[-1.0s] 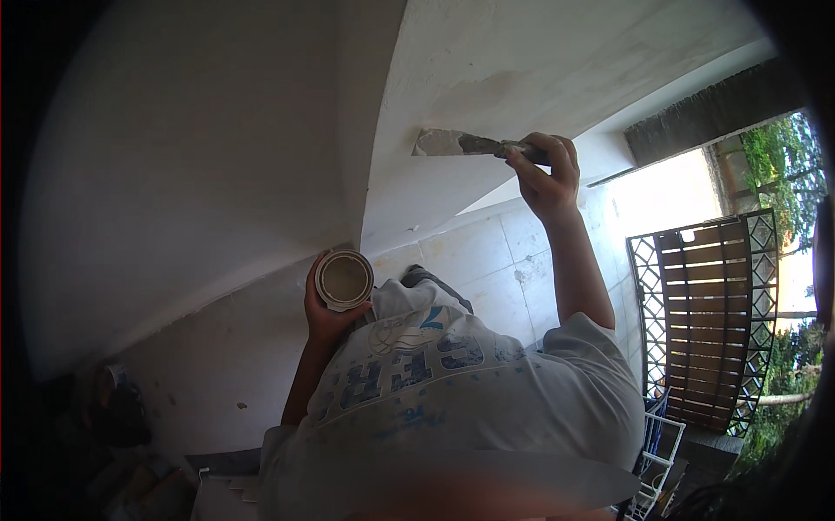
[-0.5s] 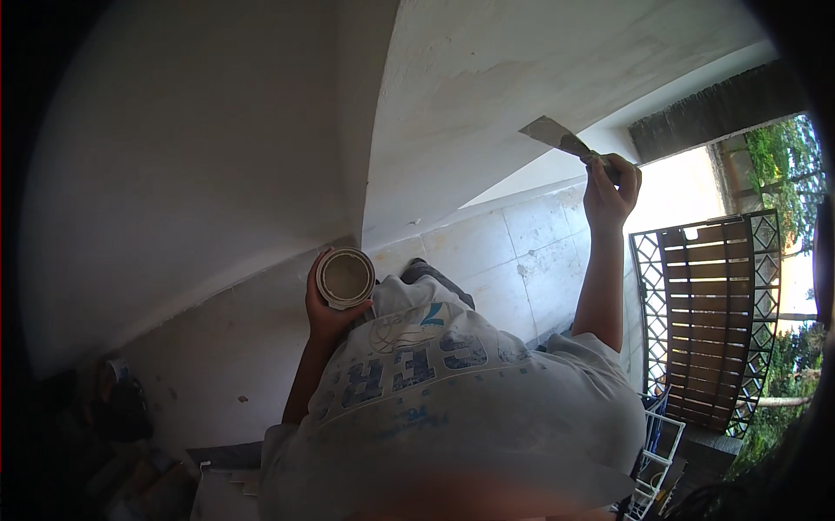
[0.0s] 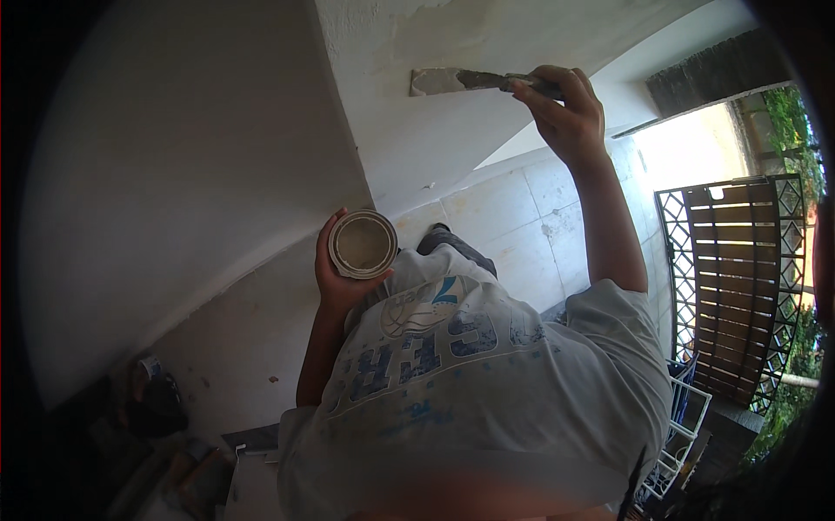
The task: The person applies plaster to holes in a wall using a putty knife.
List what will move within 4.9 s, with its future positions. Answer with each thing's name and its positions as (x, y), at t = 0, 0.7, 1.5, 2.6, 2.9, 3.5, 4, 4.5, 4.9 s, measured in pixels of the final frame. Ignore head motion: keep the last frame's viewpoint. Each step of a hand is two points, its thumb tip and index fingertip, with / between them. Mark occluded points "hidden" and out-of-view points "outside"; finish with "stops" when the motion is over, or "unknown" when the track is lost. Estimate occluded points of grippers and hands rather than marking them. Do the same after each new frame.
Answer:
metal putty knife: (483, 81) (452, 136) (449, 87) (489, 105) (455, 82) (435, 112) (557, 100) (547, 73) (456, 90)
open can of plaster: (363, 244) (368, 252) (373, 255) (367, 248) (368, 247) (365, 243) (355, 252) (353, 252) (347, 250)
left hand: (391, 272)/(334, 216) (396, 282)/(341, 223) (397, 286)/(349, 224) (389, 280)/(344, 218) (389, 280)/(347, 214) (388, 278)/(344, 212) (380, 282)/(331, 221) (379, 286)/(329, 221) (376, 284)/(320, 217)
right hand: (520, 93)/(505, 87) (481, 159)/(471, 129) (483, 103)/(497, 84) (511, 114)/(529, 93) (484, 87)/(502, 71) (462, 115)/(477, 86) (576, 106)/(589, 98) (569, 84)/(576, 75) (484, 95)/(502, 74)

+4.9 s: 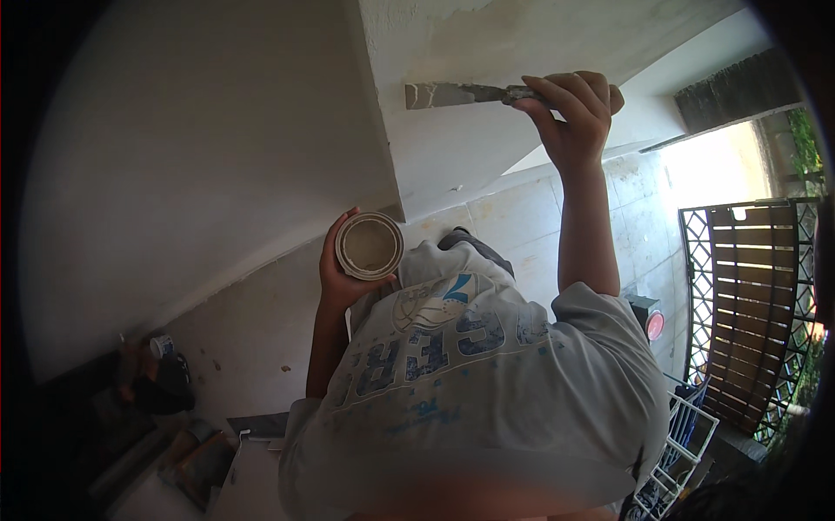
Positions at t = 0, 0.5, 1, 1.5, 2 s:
metal putty knife: (484, 94) (620, 104) (599, 66) (621, 200) (628, 206)
open can of plaster: (369, 246) (376, 251) (414, 248) (538, 239) (568, 244)
left hand: (396, 282)/(345, 212) (402, 286)/(353, 218) (438, 285)/(393, 213) (547, 272)/(524, 207) (575, 276)/(564, 218)
right hand: (511, 100)/(529, 80) (635, 119)/(640, 111) (622, 83)/(630, 77) (632, 212)/(626, 215) (641, 215)/(631, 210)

